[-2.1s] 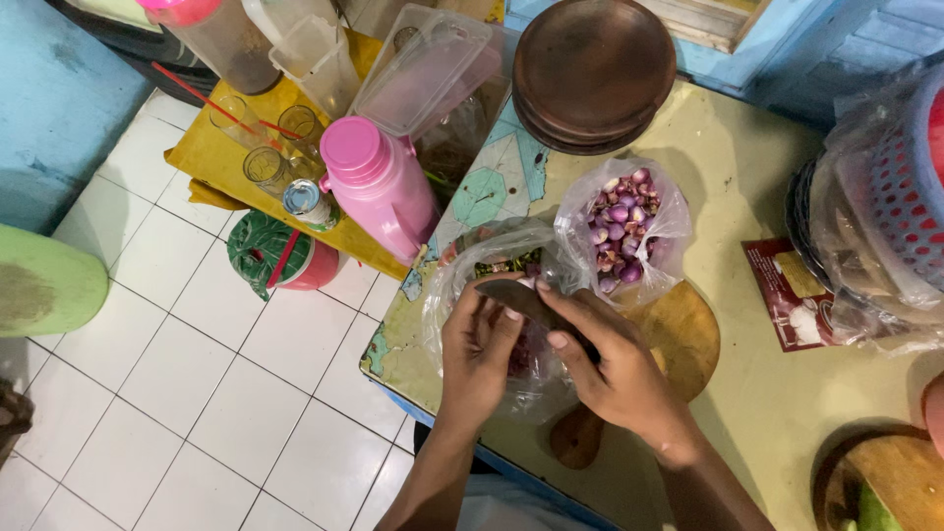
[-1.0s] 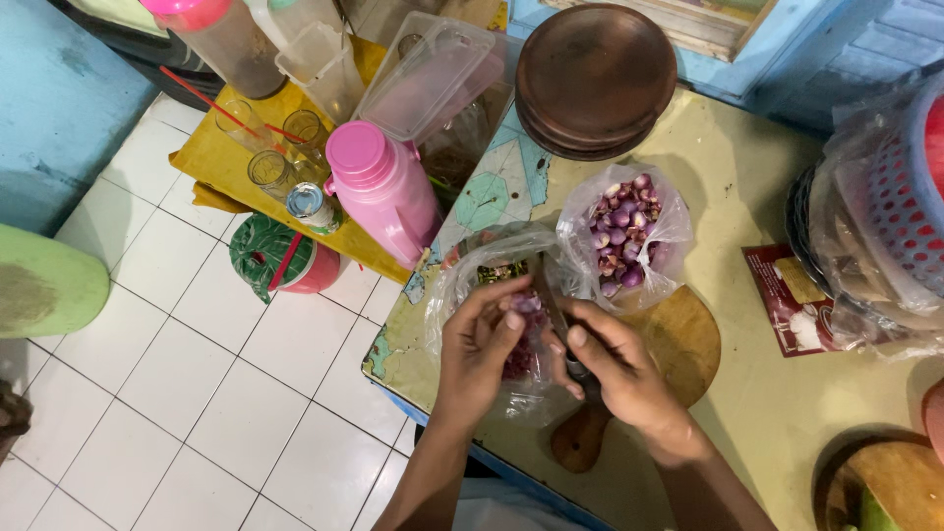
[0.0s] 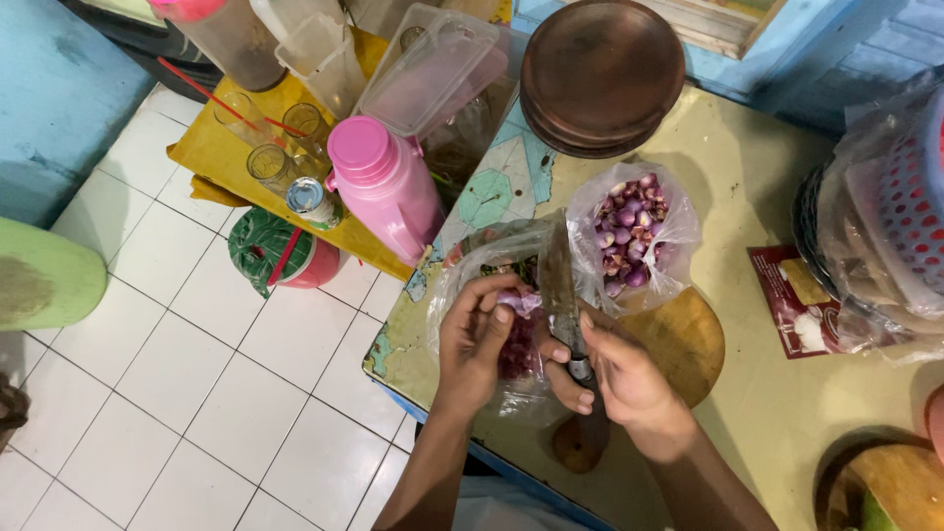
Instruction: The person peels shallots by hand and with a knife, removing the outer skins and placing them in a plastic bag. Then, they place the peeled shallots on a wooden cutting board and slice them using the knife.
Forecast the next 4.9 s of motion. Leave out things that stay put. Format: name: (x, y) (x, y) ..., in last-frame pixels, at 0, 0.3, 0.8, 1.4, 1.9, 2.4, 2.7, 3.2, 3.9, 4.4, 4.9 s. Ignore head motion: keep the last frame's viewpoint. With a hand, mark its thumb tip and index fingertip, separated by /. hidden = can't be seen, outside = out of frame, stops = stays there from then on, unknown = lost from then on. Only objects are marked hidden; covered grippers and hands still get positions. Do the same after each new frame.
kitchen knife with dark handle: (569, 324) (564, 327) (565, 327) (550, 324) (551, 311) (563, 333) (566, 329) (576, 323) (586, 323) (576, 309) (572, 306)
small purple shallot: (513, 302) (502, 293) (481, 279) (509, 287) (510, 289) (507, 284) (501, 281) (526, 292) (487, 276) (503, 278) (495, 277)
left hand: (508, 305)/(517, 282) (495, 299)/(497, 268) (472, 285)/(475, 262) (514, 303)/(511, 271) (516, 304)/(494, 274) (494, 294)/(492, 265) (486, 292)/(490, 259) (526, 301)/(520, 278) (468, 280)/(489, 266) (493, 287)/(501, 269) (483, 284)/(494, 269)
right hand: (589, 314)/(543, 312) (582, 317)/(537, 305) (578, 321)/(543, 303) (551, 342)/(540, 300) (559, 331)/(544, 294) (581, 322)/(542, 319) (587, 319)/(544, 311) (587, 315)/(549, 291) (601, 319)/(569, 296) (575, 326)/(559, 286) (571, 327)/(569, 296)

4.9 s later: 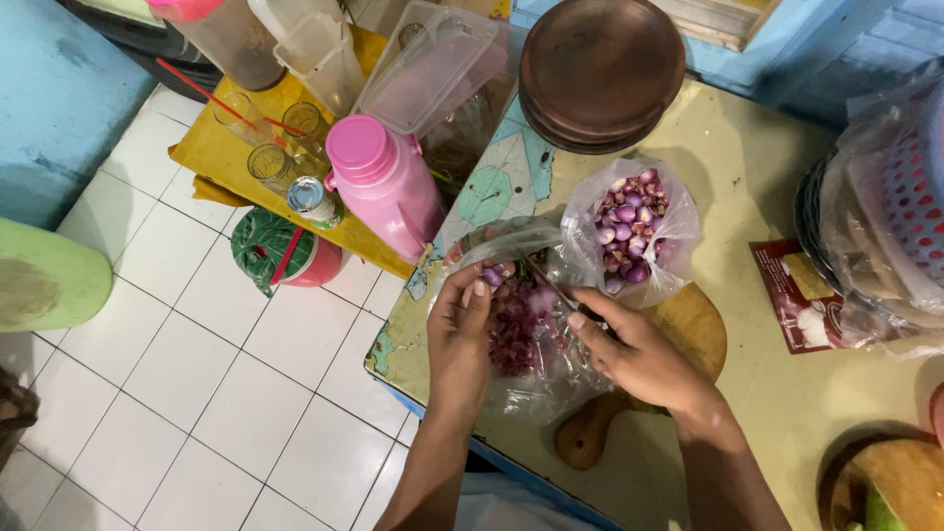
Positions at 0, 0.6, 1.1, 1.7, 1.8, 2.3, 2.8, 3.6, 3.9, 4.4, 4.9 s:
kitchen knife with dark handle: (572, 304) (587, 296) (549, 322) (542, 321) (541, 321) (542, 314) (557, 314) (573, 324) (582, 319) (608, 302) (557, 316)
small purple shallot: (494, 276) (503, 281) (530, 288) (524, 290) (523, 290) (524, 295) (524, 300) (533, 299) (530, 296) (511, 296) (493, 299)
left hand: (481, 283)/(493, 268) (484, 284)/(500, 267) (514, 298)/(521, 277) (513, 303)/(521, 293) (513, 301)/(521, 289) (508, 301)/(518, 297) (528, 304)/(526, 285) (533, 308)/(530, 277) (533, 309)/(525, 277) (510, 308)/(510, 279) (490, 310)/(486, 284)
right hand: (571, 325)/(569, 294) (595, 293)/(577, 261) (558, 342)/(554, 290) (545, 339)/(538, 287) (547, 338)/(538, 287) (562, 340)/(550, 301) (568, 322)/(544, 297) (589, 315)/(551, 309) (605, 309)/(556, 303) (634, 288)/(592, 290) (565, 315)/(550, 304)

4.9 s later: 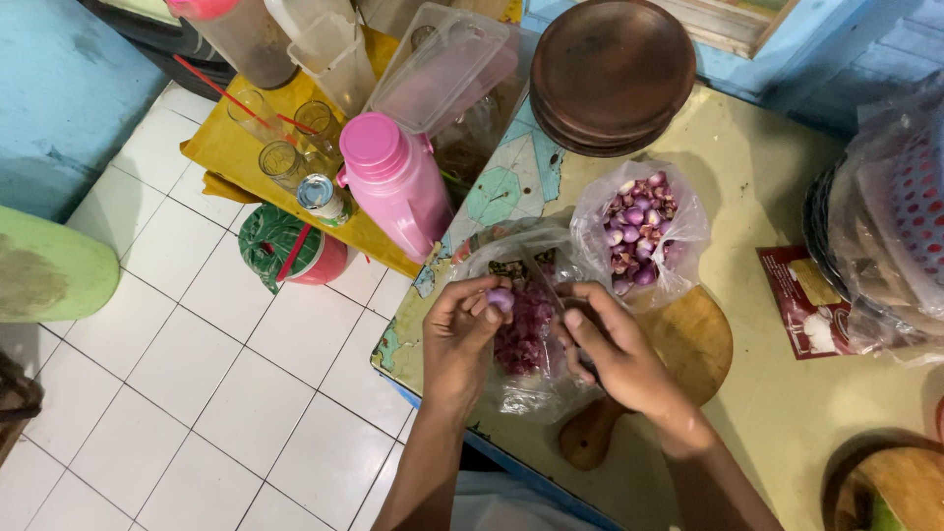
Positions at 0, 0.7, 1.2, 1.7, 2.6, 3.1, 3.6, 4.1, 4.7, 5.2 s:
kitchen knife with dark handle: (563, 317) (552, 345) (561, 333) (552, 351) (563, 340) (562, 349) (565, 335) (579, 331) (567, 322) (589, 313)
small purple shallot: (500, 299) (511, 313) (518, 311) (517, 318) (523, 309) (521, 303) (525, 309) (528, 300) (533, 303) (511, 278)
left hand: (497, 310)/(494, 284) (517, 330)/(505, 303) (517, 324)/(511, 296) (533, 337)/(507, 309) (522, 329)/(515, 298) (517, 322)/(512, 289) (526, 319)/(524, 292) (514, 305)/(521, 279) (525, 302)/(532, 286) (498, 283)/(507, 263)
right hand: (572, 317)/(557, 306) (556, 358)/(536, 317) (566, 352)/(546, 303) (557, 368)/(544, 319) (565, 359)/(546, 312) (563, 365)/(554, 306) (565, 351)/(546, 306) (589, 336)/(566, 287) (564, 337)/(554, 293) (553, 332)/(560, 308)

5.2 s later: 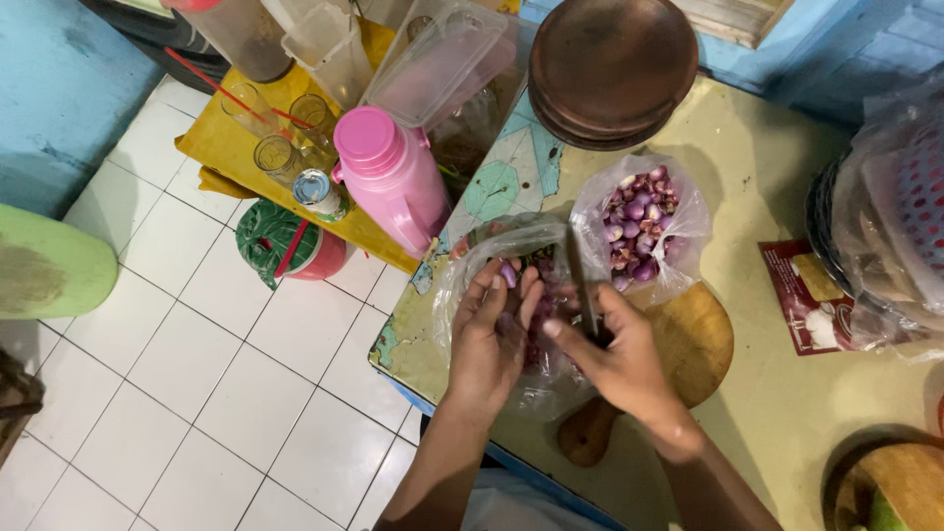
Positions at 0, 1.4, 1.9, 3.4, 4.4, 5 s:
kitchen knife with dark handle: (587, 310) (710, 283) (638, 300) (608, 309) (574, 312) (646, 304)
small purple shallot: (509, 274) hidden (578, 268) (550, 287) (514, 294) hidden
left hand: (495, 280)/(504, 259) (626, 251)/(603, 230) (520, 214)/(590, 225) (539, 283)/(551, 276) (500, 290)/(506, 283) (552, 251)/(538, 240)
right hand: (551, 330)/(558, 305) (662, 279)/(667, 269) (594, 299)/(613, 284) (567, 308)/(574, 283) (551, 312)/(548, 293) (607, 289)/(615, 289)

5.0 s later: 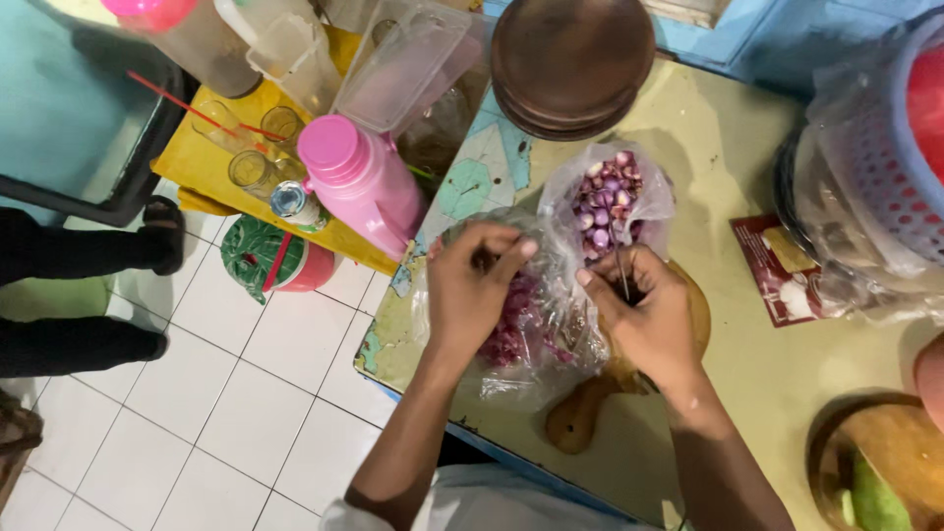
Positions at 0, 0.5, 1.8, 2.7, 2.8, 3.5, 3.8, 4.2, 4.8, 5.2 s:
kitchen knife with dark handle: (627, 292) (698, 264) (738, 366) (753, 333) (758, 319) (704, 299) (688, 297) (642, 301) (716, 349) (706, 384)
clear plastic bag of peels: (510, 310) (510, 310) (493, 310) (513, 307) (521, 301) (537, 305) stops
peeled purple shallot: hidden hidden hidden hidden hidden hidden hidden hidden (680, 307) (640, 333)
left hand: (529, 247)/(515, 236) (612, 212)/(601, 205) (385, 317)/(387, 314) (610, 344)/(629, 311) (613, 360)/(631, 318) (590, 175)/(586, 178) (582, 182)/(584, 175) (568, 172)/(576, 154) (679, 318)/(686, 298) (642, 331)/(642, 319)
right hand: (587, 280)/(596, 280) (663, 264)/(661, 239) (636, 358)/(652, 334) (727, 332)/(769, 308) (728, 318)/(776, 299) (692, 301)/(721, 300) (677, 304)/(703, 291) (596, 323)/(614, 312) (705, 351)/(718, 340) (697, 388)/(708, 377)

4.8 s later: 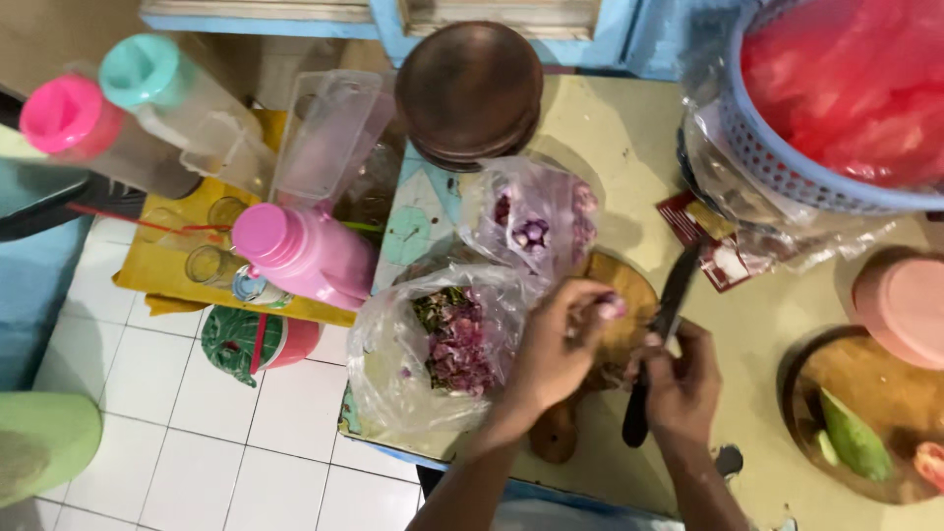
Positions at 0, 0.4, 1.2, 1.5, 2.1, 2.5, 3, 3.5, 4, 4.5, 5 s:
kitchen knife with dark handle: (661, 332) (664, 367) (624, 366) (619, 371) (619, 372) (638, 371) (622, 372) (600, 362) stops
peeled purple shallot: (609, 305) (589, 335) (575, 329) (577, 335) (579, 335) (574, 341) (577, 333) (574, 335) (572, 333) stops
left hand: (610, 316)/(612, 295) (590, 332)/(587, 322) (576, 340)/(572, 323) (570, 336)/(566, 330) (579, 343)/(570, 332) (558, 337)/(574, 327) (574, 331)/(569, 323) (573, 338)/(569, 325) (574, 339)/(565, 328) stops
right hand: (651, 337)/(661, 323) (655, 373)/(665, 359) (625, 394)/(630, 369) (619, 398)/(626, 367) (620, 403)/(625, 371) (622, 393)/(623, 392) (623, 404)/(632, 363) (613, 424)/(608, 368) (614, 427)/(609, 372) (619, 429)/(611, 373) (623, 429)/(609, 368)

